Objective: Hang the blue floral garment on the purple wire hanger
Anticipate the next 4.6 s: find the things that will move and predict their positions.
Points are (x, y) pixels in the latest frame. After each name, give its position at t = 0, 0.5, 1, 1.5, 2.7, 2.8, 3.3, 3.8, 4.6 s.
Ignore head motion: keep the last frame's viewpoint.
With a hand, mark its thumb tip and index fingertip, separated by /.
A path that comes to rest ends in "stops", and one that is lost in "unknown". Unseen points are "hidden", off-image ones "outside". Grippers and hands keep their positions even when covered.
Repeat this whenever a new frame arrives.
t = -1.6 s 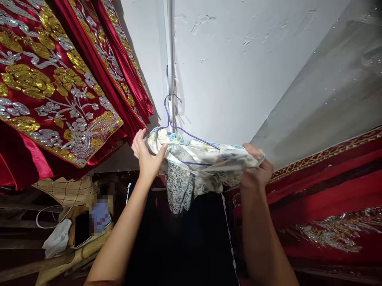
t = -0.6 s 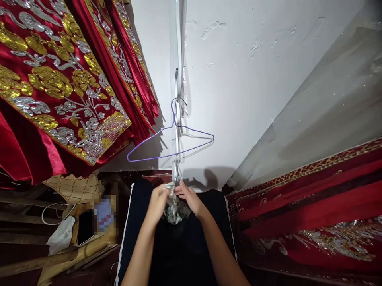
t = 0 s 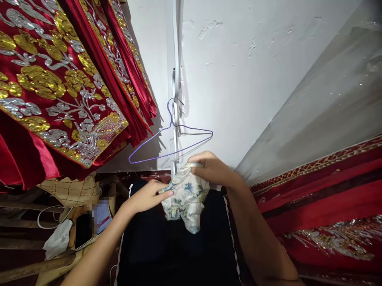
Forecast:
blue floral garment: (185, 197) (172, 182) (175, 183) (176, 180) (184, 173) (183, 171) (172, 220) (157, 232) (184, 162)
purple wire hanger: (172, 141) (172, 141) (172, 141) (183, 143) (179, 137) (179, 134) (145, 173) (156, 213) (188, 127)
left hand: (173, 193)/(169, 199) (141, 177)/(144, 177) (139, 167)/(138, 166) (140, 151)/(147, 143) (140, 146)/(140, 152) (138, 144)/(141, 147) (148, 149)/(155, 155) (174, 189)/(196, 178) (144, 164)/(153, 163)
right hand: (193, 170)/(192, 174) (193, 159)/(186, 156) (201, 168)/(199, 168) (208, 168)/(205, 152) (236, 142)/(224, 147) (231, 138)/(226, 146) (198, 221)/(174, 206) (188, 160)/(186, 155) (250, 137)/(235, 136)

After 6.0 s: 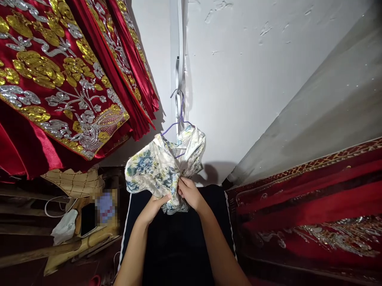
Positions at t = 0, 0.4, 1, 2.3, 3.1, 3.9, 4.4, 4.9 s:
blue floral garment: (167, 167) (170, 165) (182, 161) (184, 158) (185, 157) (192, 175) (188, 194) (172, 183)
right hand: (175, 178)/(178, 188) (178, 182)/(183, 189) (181, 172)/(179, 179) (175, 175)/(174, 184) (170, 174)/(168, 184) (203, 167)/(194, 172) (188, 179)/(184, 179) (180, 150)/(175, 145)

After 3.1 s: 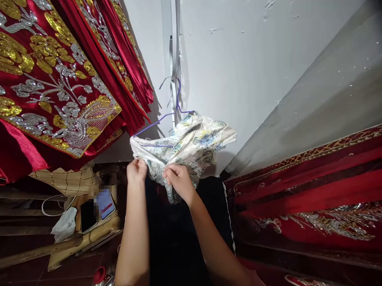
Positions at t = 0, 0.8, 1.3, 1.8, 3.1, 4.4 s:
blue floral garment: (182, 151) (191, 168) (187, 189) (170, 178) (170, 171) (186, 160)
purple wire hanger: (175, 126) (175, 126) (175, 126) (175, 126) (187, 132) (178, 125)
left hand: (138, 148)/(140, 148) (184, 166)/(187, 169) (179, 189)/(180, 184) (146, 180)/(148, 185) (148, 137)/(152, 131) (137, 132)/(135, 142)
right hand: (167, 169)/(166, 179) (201, 160)/(192, 165) (186, 173)/(182, 173) (177, 143)/(172, 139) (186, 160)/(189, 162) (223, 140)/(218, 138)

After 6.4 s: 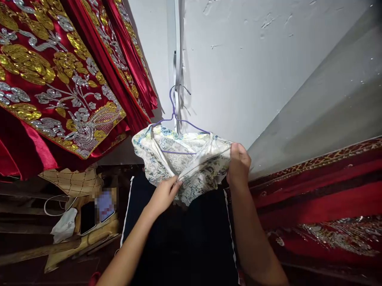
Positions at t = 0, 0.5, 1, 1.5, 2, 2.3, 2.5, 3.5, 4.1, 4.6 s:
blue floral garment: (182, 163) (175, 158) (174, 159) (177, 158) stops
left hand: (181, 182)/(179, 190) (182, 186)/(180, 170) (165, 144)/(164, 141) (179, 177)/(177, 170) (184, 173)/(180, 163) (180, 172)/(180, 168) (175, 172)/(178, 171) (174, 140)/(162, 135) (175, 142)/(167, 135) (175, 145)/(162, 140)
right hand: (236, 144)/(229, 146) (179, 185)/(177, 184) (178, 184)/(184, 189) (178, 186)/(183, 192) (177, 189)/(177, 189) (178, 190)/(184, 194) (177, 190)/(183, 194) (178, 180)/(185, 184) (179, 145)/(175, 137) (178, 140)/(175, 142)

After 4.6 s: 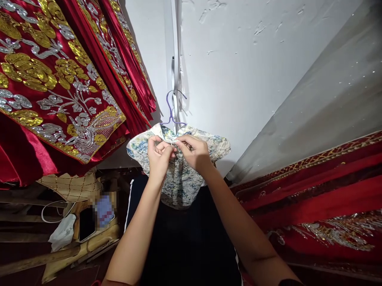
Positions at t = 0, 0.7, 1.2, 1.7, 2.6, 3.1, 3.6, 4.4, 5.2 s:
blue floral garment: (178, 163) (190, 161) (180, 165) (164, 167) (167, 194) (187, 195) (183, 201) (168, 176) (187, 170)
purple wire hanger: (173, 126) (173, 126) (173, 126) (173, 126) (173, 126) (173, 126) (173, 126) (173, 126) (185, 134)
left hand: (175, 148)/(161, 142) (178, 166)/(171, 160) (162, 157)/(162, 162) (147, 156)/(145, 163) (152, 178)/(146, 174) (191, 208)/(197, 203) (169, 197)/(160, 204) (135, 162)/(137, 164) (147, 148)/(153, 142)
right hand: (177, 142)/(175, 145) (233, 126)/(230, 128) (236, 164)/(237, 168) (195, 171)/(201, 174) (174, 182)/(173, 184) (181, 177)/(177, 180) (188, 187)/(192, 190) (199, 160)/(200, 160) (228, 153)/(228, 139)

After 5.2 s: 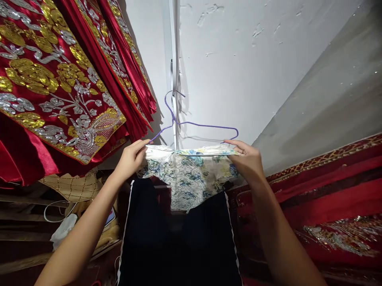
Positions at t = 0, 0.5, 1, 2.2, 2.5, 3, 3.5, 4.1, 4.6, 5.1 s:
blue floral garment: (187, 171) (184, 170) (186, 166) (170, 173) (169, 225) (146, 217) (177, 161) (181, 167) (180, 160) (180, 161)
purple wire hanger: (184, 135) (172, 136) (172, 133) (141, 144) (137, 177) (147, 195) (171, 127) (179, 137) stops
left hand: (147, 149)/(153, 143) (136, 137)/(138, 134) (144, 137)/(144, 138) (131, 134)/(145, 137) (141, 172)/(133, 171) (137, 185)/(130, 185) (162, 167)/(162, 156) (179, 186)/(183, 186) (185, 188)/(193, 185) (181, 187)/(172, 182)
right hand: (228, 154)/(228, 141) (223, 155)/(232, 158) (235, 136)/(217, 145) (197, 147)/(195, 158) (207, 232)/(180, 200) (203, 172)/(204, 178) (219, 137)/(215, 144) (225, 149)/(223, 149) (180, 191)/(181, 185) (182, 189)/(185, 194)

